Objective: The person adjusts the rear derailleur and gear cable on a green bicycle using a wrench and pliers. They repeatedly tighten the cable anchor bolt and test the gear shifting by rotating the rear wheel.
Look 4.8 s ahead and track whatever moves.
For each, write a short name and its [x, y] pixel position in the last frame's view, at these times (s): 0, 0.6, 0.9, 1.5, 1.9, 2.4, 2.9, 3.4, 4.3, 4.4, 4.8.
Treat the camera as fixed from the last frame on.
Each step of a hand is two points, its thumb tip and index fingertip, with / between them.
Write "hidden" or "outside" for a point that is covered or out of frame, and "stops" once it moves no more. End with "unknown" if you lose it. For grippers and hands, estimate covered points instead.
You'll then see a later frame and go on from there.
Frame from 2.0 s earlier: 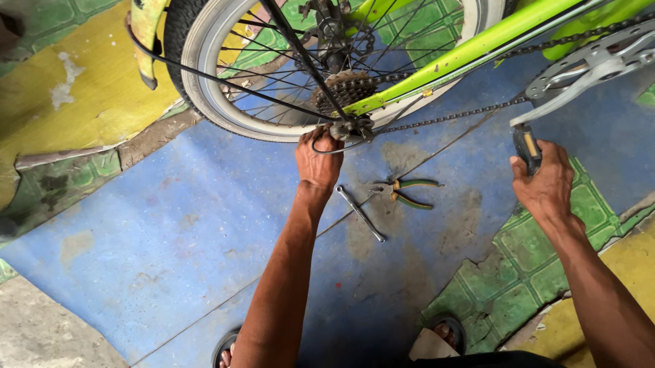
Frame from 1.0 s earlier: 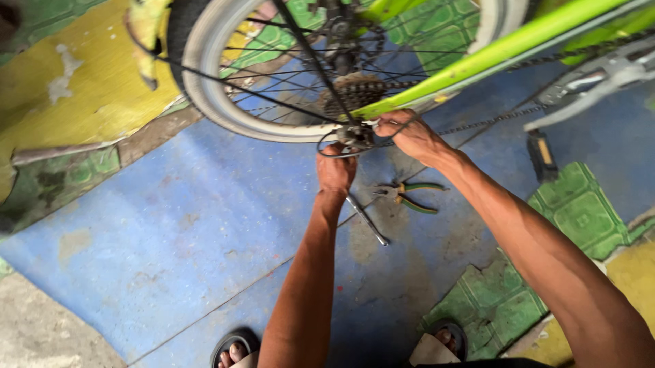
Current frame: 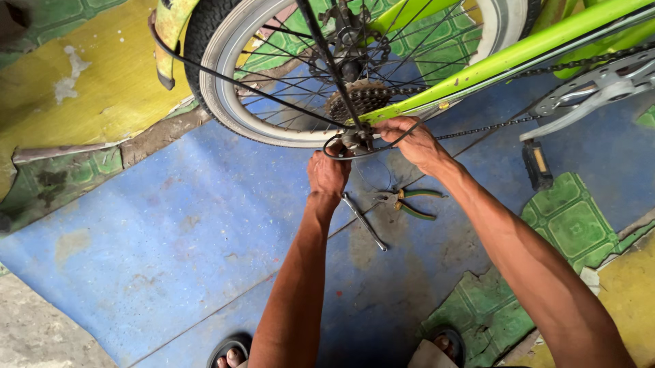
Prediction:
bicycle chain: [404, 91] [404, 91] [404, 91] [404, 91] [398, 81] [396, 84] [395, 74] [379, 78] [362, 97] [363, 98] [366, 102]
rear derailleur: [354, 140] [356, 139] [357, 139] [358, 136] [357, 137] [365, 134] [368, 133] [369, 133] [363, 136] stops
left hand: [349, 151]/[343, 151] [344, 146]/[338, 147] [344, 144]/[338, 146] [343, 148]/[340, 133] [346, 154]/[343, 136] [355, 157]/[348, 135] [362, 165]/[352, 136] [354, 154]/[348, 138] [353, 153]/[343, 137] [353, 154]/[345, 140] [346, 148]/[345, 141]
right hand: [381, 134]/[371, 128] [379, 140]/[372, 127] [381, 137]/[376, 126] [410, 164]/[405, 160] [387, 93]/[391, 80] [383, 96]/[393, 75] [382, 91]/[382, 76] [359, 97]/[364, 81] [350, 108]/[337, 104] [351, 106]/[340, 103] [348, 107]/[345, 105]

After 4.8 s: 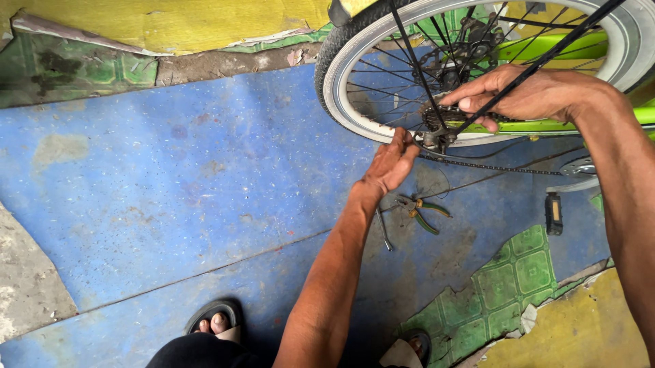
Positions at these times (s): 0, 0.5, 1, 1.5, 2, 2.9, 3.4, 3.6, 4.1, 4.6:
left hand: [417, 146]/[410, 140] [410, 128]/[410, 142] [425, 121]/[409, 139] [420, 116]/[404, 128] [418, 116]/[406, 134] [415, 121]/[407, 128] [418, 119]/[406, 135] [419, 120]/[407, 134] [419, 116]/[406, 129] [416, 115]/[407, 131]
right hand: [458, 110]/[444, 107] [454, 111]/[440, 106] [454, 110]/[439, 106] [461, 111]/[444, 105] [467, 114]/[460, 102] [468, 112]/[459, 110] [474, 114]/[462, 108] [480, 116]/[466, 108] [475, 118]/[463, 110] [472, 117]/[464, 109]

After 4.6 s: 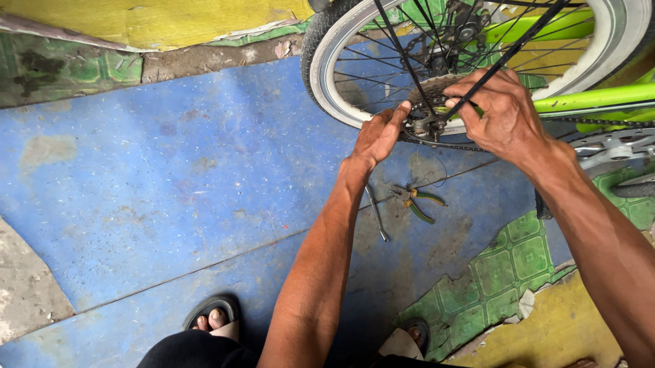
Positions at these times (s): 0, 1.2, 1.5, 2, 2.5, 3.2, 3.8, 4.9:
bicycle chain: [445, 99] [445, 100] [447, 100] [446, 101] [446, 102] [446, 102] [473, 102] [473, 102]
left hand: [405, 103]/[398, 120] [407, 105]/[396, 122] [410, 107]/[396, 116] [405, 109]/[402, 102] [400, 121]/[409, 106] [399, 122]/[409, 109] [401, 139]/[399, 121] [398, 140]/[395, 112]
right hand: [460, 103]/[452, 94] [460, 105]/[450, 93] [458, 104]/[452, 93] [460, 107]/[452, 95] [460, 107]/[454, 99] [462, 108]/[451, 97] [470, 184]/[476, 167] [525, 194]/[536, 198]

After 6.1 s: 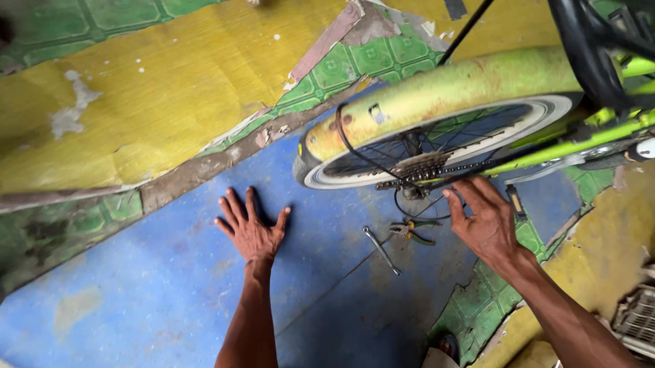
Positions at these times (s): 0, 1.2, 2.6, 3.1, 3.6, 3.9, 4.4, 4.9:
bicycle chain: [455, 172] [455, 172] [455, 172] [455, 172] [455, 172] [455, 172] [455, 172] [533, 173]
left hand: [290, 209]/[248, 189] [288, 205]/[248, 191] [289, 204]/[248, 189] [292, 205]/[248, 187] [301, 202]/[268, 183] [356, 202]/[344, 202] [468, 206]/[435, 171] [478, 177]/[454, 179]
right hand: [449, 192]/[451, 179] [455, 210]/[462, 210] [452, 188]/[446, 180] [452, 184]/[445, 177] [450, 186]/[445, 182] [468, 204]/[462, 187] [475, 222]/[477, 203] [493, 191]/[490, 177]

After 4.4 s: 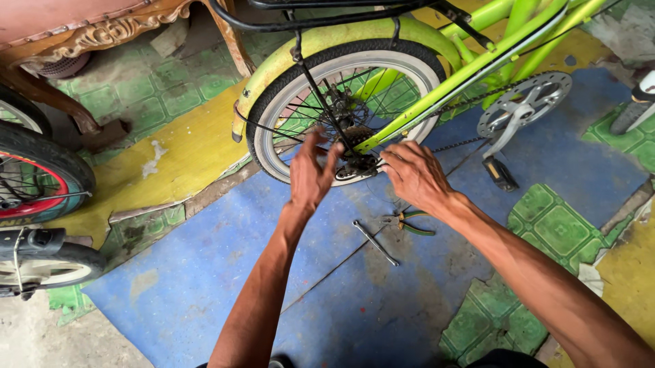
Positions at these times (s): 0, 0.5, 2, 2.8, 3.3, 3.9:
bicycle chain: [455, 145] [425, 116] [408, 122] [407, 122] [433, 152] [433, 152]
left hand: [340, 144]/[323, 129] [332, 118]/[328, 128] [333, 118]/[329, 125] [333, 119]/[330, 126] [346, 135]/[338, 138] [345, 158]/[345, 155]
right hand: [387, 169]/[384, 154] [393, 140]/[384, 129] [387, 133]/[384, 133] [385, 134]/[381, 133] [405, 156]/[403, 150] [452, 211]/[457, 204]

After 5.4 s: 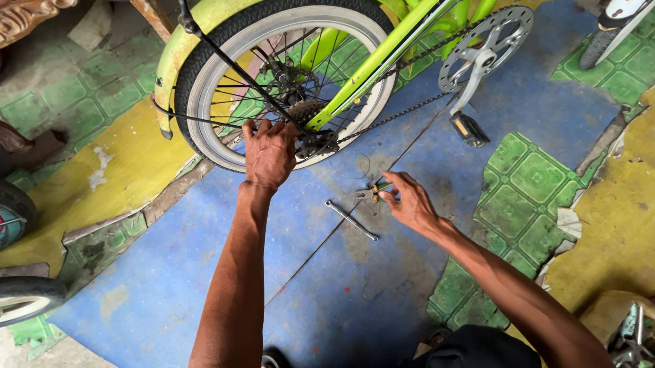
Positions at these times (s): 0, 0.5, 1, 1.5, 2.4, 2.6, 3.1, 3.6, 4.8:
thin steel gear cable: [363, 166] [361, 175] [366, 184] [358, 179] [344, 169] [346, 171] [352, 179] [354, 181] [340, 173]
left hand: [292, 138]/[296, 133] [292, 137]/[296, 133] [283, 167]/[282, 146] [349, 182]/[346, 182] [352, 176]/[355, 180] [356, 177]/[358, 179] [364, 187]/[365, 184] [365, 188]/[366, 188] [349, 176]/[353, 177]
right hand: [383, 195]/[385, 172] [358, 187]/[362, 179] [372, 182]/[370, 181] [470, 222]/[474, 213] outside outside outside outside outside

